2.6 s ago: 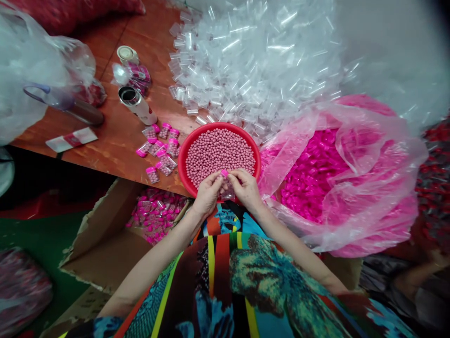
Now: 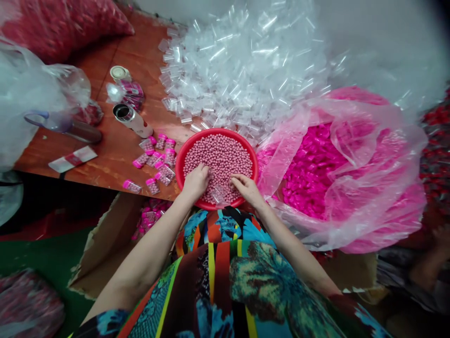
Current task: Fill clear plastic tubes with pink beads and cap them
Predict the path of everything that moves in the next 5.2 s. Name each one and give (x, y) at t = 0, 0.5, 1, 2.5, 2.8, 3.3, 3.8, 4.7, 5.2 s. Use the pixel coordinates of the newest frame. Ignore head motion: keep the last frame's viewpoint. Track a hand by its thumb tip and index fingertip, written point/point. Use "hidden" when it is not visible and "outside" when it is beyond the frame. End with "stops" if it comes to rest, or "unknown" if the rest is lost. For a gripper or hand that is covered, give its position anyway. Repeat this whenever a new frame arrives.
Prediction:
clear plastic tube: (207, 175) (216, 170) (221, 172) (219, 187) (219, 187) (220, 187) (220, 190) stops
left hand: (209, 177)/(212, 174) (222, 174)/(221, 165) (226, 170)/(225, 166) (222, 182)/(224, 181) (219, 185)/(219, 181) (218, 185)/(221, 179) (222, 185)/(222, 182) (222, 186)/(223, 185) (220, 186)/(224, 186)
right hand: (231, 179)/(229, 176) (252, 181)/(249, 178) (297, 187)/(293, 188) (227, 180)/(222, 179) (227, 184)/(220, 181) (224, 179)/(219, 175) (223, 186)/(215, 184) (215, 197)/(216, 176) (214, 201)/(217, 177)

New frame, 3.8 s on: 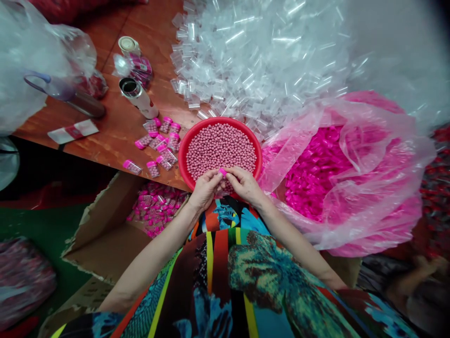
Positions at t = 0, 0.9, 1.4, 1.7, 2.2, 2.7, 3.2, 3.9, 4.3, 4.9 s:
clear plastic tube: (221, 179) (223, 180) (223, 180) (224, 181) (227, 181) (227, 184) (212, 172) (152, 155) stops
pink tube cap: (223, 172) (225, 173) (225, 171) (226, 171) (225, 171) (227, 177) (210, 164) (152, 148) stops
left hand: (225, 175)/(225, 172) (226, 176)/(226, 175) (223, 175)/(227, 176) (225, 174)/(228, 177) (227, 178)/(229, 181) (229, 182)/(230, 186) (208, 167)/(211, 168) (219, 180)/(222, 174) (207, 163)/(209, 165) (227, 170)/(227, 162)
right hand: (226, 176)/(218, 172) (216, 186)/(220, 165) (215, 190)/(220, 166) (216, 187)/(221, 166) (220, 189)/(222, 165) (221, 189)/(222, 174) (218, 182)/(222, 162) (219, 179)/(213, 176) (229, 176)/(224, 170) (242, 173)/(238, 171)

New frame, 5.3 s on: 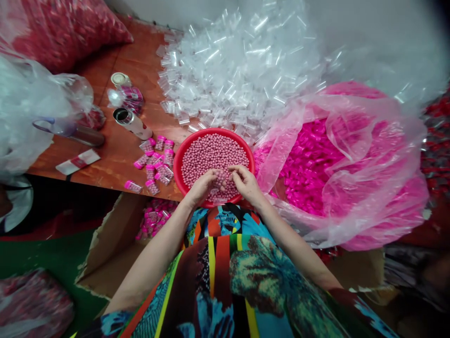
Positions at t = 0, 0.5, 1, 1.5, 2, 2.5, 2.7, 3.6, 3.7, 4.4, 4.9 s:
clear plastic tube: (221, 177) (222, 184) (230, 185) (231, 180) (218, 185) (213, 184) (212, 185) (215, 187) stops
pink tube cap: hidden hidden hidden (282, 175) (220, 171) (213, 171) (211, 175) (213, 174) (212, 174) (217, 179) (218, 180)
left hand: (219, 177)/(224, 174) (226, 177)/(227, 181) (231, 171)/(236, 181) (227, 174)/(234, 170) (221, 179)/(225, 178) (213, 178)/(216, 181) (213, 180)/(215, 183) (218, 182)/(221, 180) (218, 182)/(221, 181) (215, 180)/(218, 184) (226, 186)/(222, 181)
right hand: (233, 174)/(227, 170) (297, 178)/(293, 177) (271, 181)/(272, 182) (281, 176)/(278, 170) (227, 175)/(223, 173) (220, 176)/(215, 174) (218, 179)/(213, 178) (221, 178)/(215, 179) (220, 179)/(214, 179) (211, 195)/(211, 172) (218, 193)/(214, 173)

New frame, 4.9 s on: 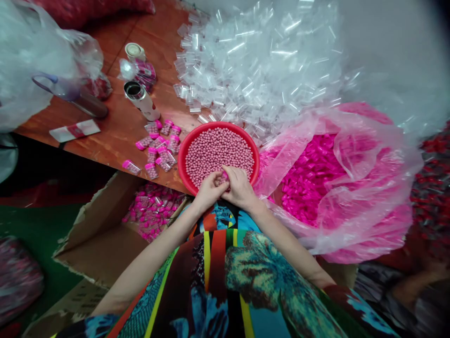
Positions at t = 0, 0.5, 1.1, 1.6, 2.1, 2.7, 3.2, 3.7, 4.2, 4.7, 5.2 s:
clear plastic tube: hidden hidden hidden hidden hidden hidden (217, 166) (225, 170) (231, 177) (253, 173) (253, 169)
left hand: (232, 182)/(228, 176) (230, 178)/(228, 186) (226, 178)/(225, 185) (224, 181)/(223, 186) unknown
right hand: (222, 188)/(221, 167) (220, 189)/(224, 179) (218, 189)/(220, 174) (214, 193)/(218, 176) (212, 189)/(214, 179) (215, 190)/(217, 182) (222, 192)/(220, 184) (251, 179)/(248, 173) (288, 194)/(284, 193) (283, 187)/(280, 186) (288, 158)/(291, 148)

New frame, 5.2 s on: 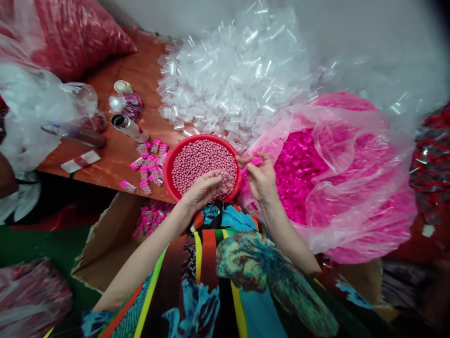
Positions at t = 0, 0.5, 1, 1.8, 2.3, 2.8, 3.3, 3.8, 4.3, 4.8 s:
clear plastic tube: (221, 178) (204, 178) (203, 181) (208, 182) (207, 187) (207, 188) (206, 184) (209, 182) (207, 184) (209, 187)
pink tube cap: (255, 162) (220, 172) (221, 176) (228, 179) (212, 176) (209, 175) (206, 174) (208, 175) stops
left hand: (224, 177)/(227, 175) (215, 185)/(210, 175) (212, 186)/(210, 177) (203, 178)/(212, 175) (207, 182)/(213, 183) (207, 184)/(209, 187) (205, 182)/(209, 178) (207, 181)/(210, 177) (209, 183)/(213, 176) (210, 184)/(213, 178)
right hand: (250, 165)/(255, 154) (220, 173)/(223, 162) (221, 172)/(218, 164) (226, 175)/(225, 167) (212, 177)/(212, 173) (214, 183)/(207, 181) (211, 174)/(207, 171) (204, 187)/(205, 174) (209, 183)/(206, 174) (213, 182)/(206, 178)

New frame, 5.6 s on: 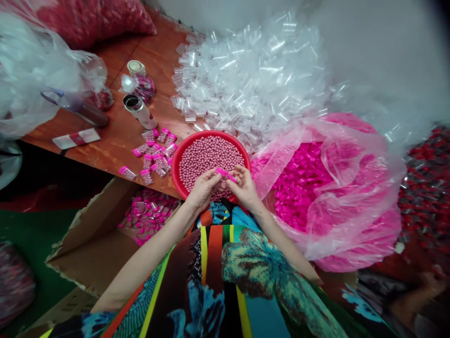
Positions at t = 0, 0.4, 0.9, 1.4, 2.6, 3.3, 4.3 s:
clear plastic tube: (220, 181) (224, 182) (222, 185) (161, 168) hidden hidden hidden
pink tube cap: (225, 174) (225, 175) (221, 178) (164, 162) hidden hidden hidden
clear plastic tube: hidden hidden (207, 177) (207, 177) (216, 175) (215, 178) (218, 185)
left hand: (225, 176)/(225, 174) (229, 180)/(229, 176) (229, 181)/(227, 184) (169, 165)/(169, 162) (220, 181)/(216, 173) (223, 182)/(217, 183) (222, 179)/(223, 177)
right hand: (227, 180)/(232, 168) (219, 189)/(222, 170) (218, 192)/(218, 178) (215, 181)/(216, 174) (279, 201)/(277, 198) (265, 192)/(263, 191) (235, 186)/(230, 185)

